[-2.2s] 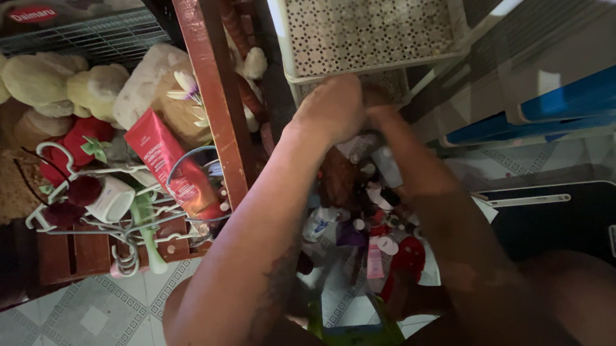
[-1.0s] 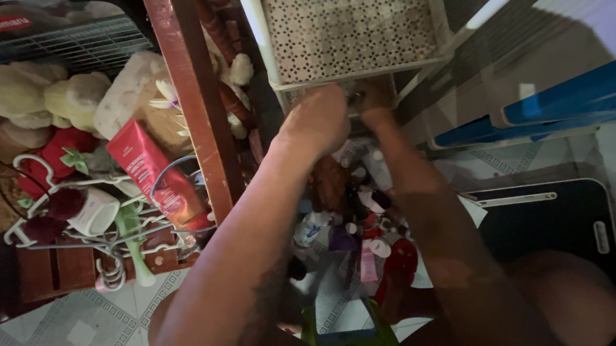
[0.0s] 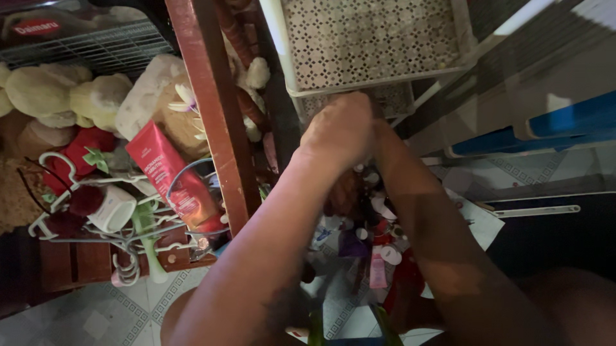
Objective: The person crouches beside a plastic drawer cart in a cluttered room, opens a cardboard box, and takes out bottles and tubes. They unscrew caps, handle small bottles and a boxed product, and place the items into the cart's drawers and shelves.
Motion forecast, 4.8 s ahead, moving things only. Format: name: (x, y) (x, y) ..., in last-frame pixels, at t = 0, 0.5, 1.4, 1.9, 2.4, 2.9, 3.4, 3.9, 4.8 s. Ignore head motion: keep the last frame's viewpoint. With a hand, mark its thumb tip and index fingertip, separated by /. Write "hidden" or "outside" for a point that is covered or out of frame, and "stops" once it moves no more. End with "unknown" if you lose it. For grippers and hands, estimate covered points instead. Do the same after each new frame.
small metal trinket: hidden hidden hidden hidden (457, 131) (477, 123) (472, 115) (478, 118) (464, 131)
left hand: (362, 125)/(358, 113) (357, 124)/(356, 116) (361, 117)/(356, 113) (389, 95)/(382, 75) (439, 56)/(437, 38) (478, 115)/(481, 104) (460, 115)/(463, 106) (471, 127)/(475, 106) (472, 115)/(472, 109)
right hand: (337, 109)/(330, 107) (346, 114)/(338, 109) (348, 116)/(338, 104) (352, 125)/(352, 111) (470, 111)/(472, 105) (486, 123)/(489, 108) (493, 112)/(508, 81) (497, 110)/(510, 96) (475, 129)/(492, 106)

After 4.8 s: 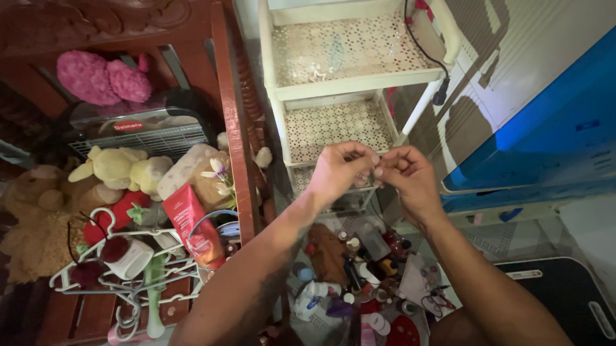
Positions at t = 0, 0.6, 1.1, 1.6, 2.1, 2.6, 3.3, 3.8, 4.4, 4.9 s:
black power cord with plug: (441, 91) (445, 86) (522, 37) (433, 130) hidden hidden hidden hidden hidden hidden
small metal trinket: (373, 171) (350, 146) (348, 149) (359, 163) (369, 176) (371, 176) hidden hidden hidden hidden
left hand: (372, 160)/(374, 159) (365, 148)/(366, 149) (364, 151)/(363, 150) (363, 173)/(361, 174) (368, 168)/(367, 168) (369, 166)/(370, 166) (349, 133)/(346, 130) (354, 159)/(350, 152) (353, 161)/(350, 150) (341, 159)/(340, 153)
right hand: (380, 171)/(386, 158) (431, 127)/(438, 102) (479, 95)/(509, 50) (419, 146)/(433, 122) (376, 177)/(376, 162) (377, 177)/(381, 154) (376, 190)/(373, 185) (340, 220)/(338, 214) (291, 219)/(292, 214) (282, 217)/(281, 210)

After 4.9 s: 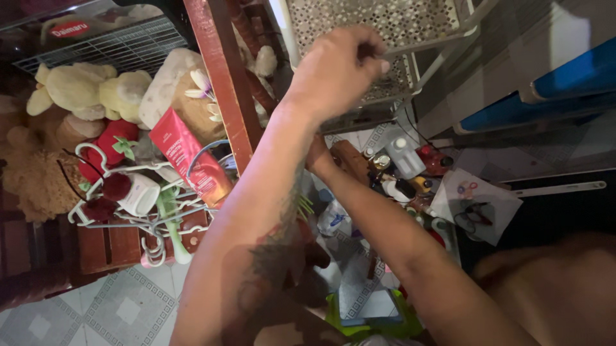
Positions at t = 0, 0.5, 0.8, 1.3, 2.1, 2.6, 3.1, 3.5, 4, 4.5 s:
black hair tie with shiny beads: hidden hidden hidden hidden (374, 95) (416, 107) (445, 116) (449, 109) (438, 79) (436, 104)
left hand: (380, 64)/(377, 52) (359, 75)/(354, 64) (355, 86)/(343, 83) (349, 89)/(338, 84) (347, 91)/(340, 78) (389, 107)/(392, 89) (428, 114)/(441, 92) (439, 96)/(440, 85) (442, 68)/(425, 79) (452, 90)/(435, 104)
right hand: (288, 139)/(286, 130) (323, 127)/(321, 121) (349, 95)/(354, 89) (348, 97)/(350, 79) (375, 91)/(379, 76) (427, 103)/(432, 85) (460, 98)/(462, 69) (459, 96)/(465, 69) (464, 83)/(461, 61) (447, 101)/(448, 84)

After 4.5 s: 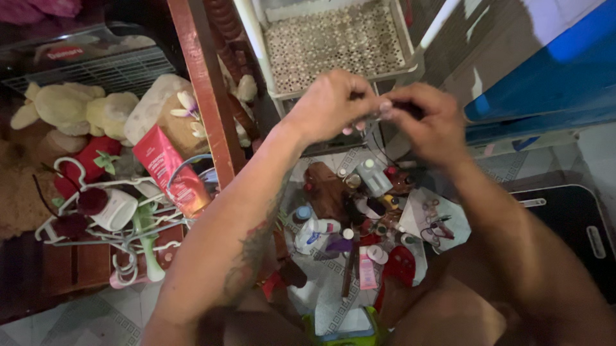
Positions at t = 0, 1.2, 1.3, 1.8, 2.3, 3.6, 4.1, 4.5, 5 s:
orange, green and white medicine box: hidden hidden hidden hidden hidden (360, 115) (394, 123) (401, 120) (393, 83)
left hand: (386, 103)/(376, 115) (357, 156)/(352, 155) (354, 156)/(349, 156) (347, 145)/(344, 145) (327, 125)/(321, 125) (339, 142)/(343, 113) (390, 157)/(396, 122) (395, 159)/(404, 115) (379, 127)/(379, 63)
right hand: (386, 113)/(386, 100) (362, 199)/(363, 194) (359, 202)/(363, 199) (357, 189)/(355, 184) (343, 89)/(345, 76) (363, 126)/(372, 96) (410, 120)/(406, 80) (423, 114)/(428, 73) (452, 116)/(465, 93)

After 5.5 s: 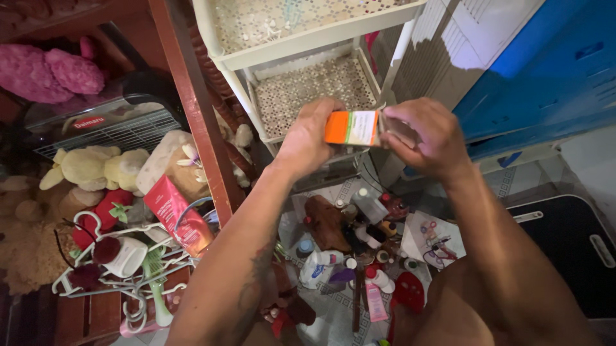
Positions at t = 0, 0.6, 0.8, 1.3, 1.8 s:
left hand: (327, 147)/(340, 109) (341, 135)/(340, 99) (345, 140)/(337, 102) (322, 121)/(337, 99) (327, 128)/(342, 106)
right hand: (388, 132)/(394, 114) (400, 122)/(396, 117) (407, 125)/(400, 124) (388, 130)/(389, 107) (389, 129)/(388, 114)

